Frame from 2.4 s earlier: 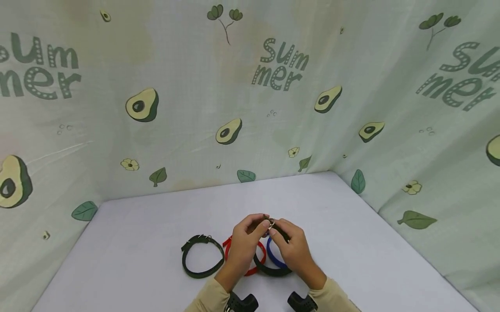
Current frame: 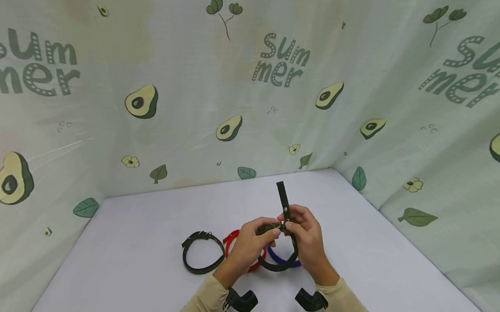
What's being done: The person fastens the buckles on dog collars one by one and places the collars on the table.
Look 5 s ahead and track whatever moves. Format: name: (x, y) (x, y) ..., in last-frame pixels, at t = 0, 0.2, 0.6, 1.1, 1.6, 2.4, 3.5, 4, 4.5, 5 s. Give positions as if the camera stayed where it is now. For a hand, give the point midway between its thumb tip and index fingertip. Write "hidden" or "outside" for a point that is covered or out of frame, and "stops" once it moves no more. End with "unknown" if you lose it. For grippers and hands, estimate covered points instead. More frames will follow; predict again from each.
dark green dog collar: (277, 246) (280, 247) (277, 250) (269, 250) (269, 251) (265, 251) (274, 247) stops
left hand: (282, 229) (284, 230) (281, 228) (275, 224) (276, 230) (275, 230) (268, 220) (262, 216) (261, 215) (278, 227)
right hand: (289, 217) (294, 213) (301, 206) (292, 218) (290, 225) (280, 228) (276, 228) (279, 228) (281, 227) (283, 222)

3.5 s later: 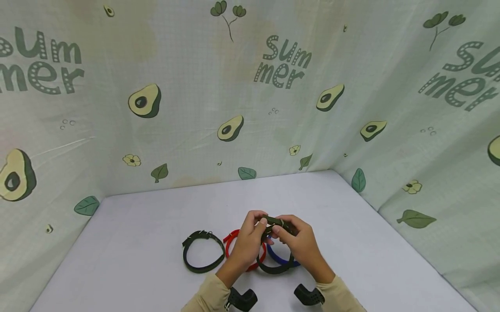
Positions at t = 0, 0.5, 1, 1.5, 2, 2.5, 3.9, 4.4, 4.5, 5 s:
left hand: (269, 219) (263, 216) (262, 214) (279, 227) (281, 228) (280, 226) stops
right hand: (276, 228) (280, 227) (281, 226) (284, 222) (283, 222) (282, 221) (285, 223) stops

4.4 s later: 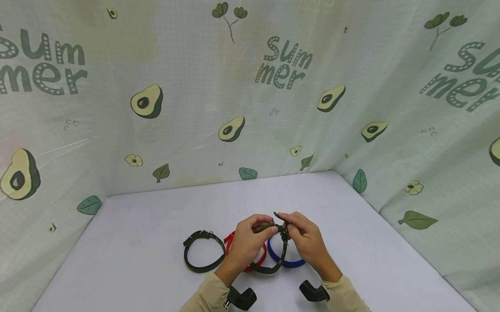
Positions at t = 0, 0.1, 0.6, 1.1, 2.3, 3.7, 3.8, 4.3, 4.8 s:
dark green dog collar: (269, 247) (269, 247) (268, 246) (266, 248) (264, 241) (302, 225) (304, 226) (312, 228) (318, 234)
left hand: (277, 227) (277, 226) (277, 225) (274, 226) (261, 217) (287, 221) (289, 222) (299, 226) (303, 234)
right hand: (287, 223) (287, 223) (288, 225) (283, 225) (276, 231) (320, 221) (321, 223) (332, 225) (336, 228)

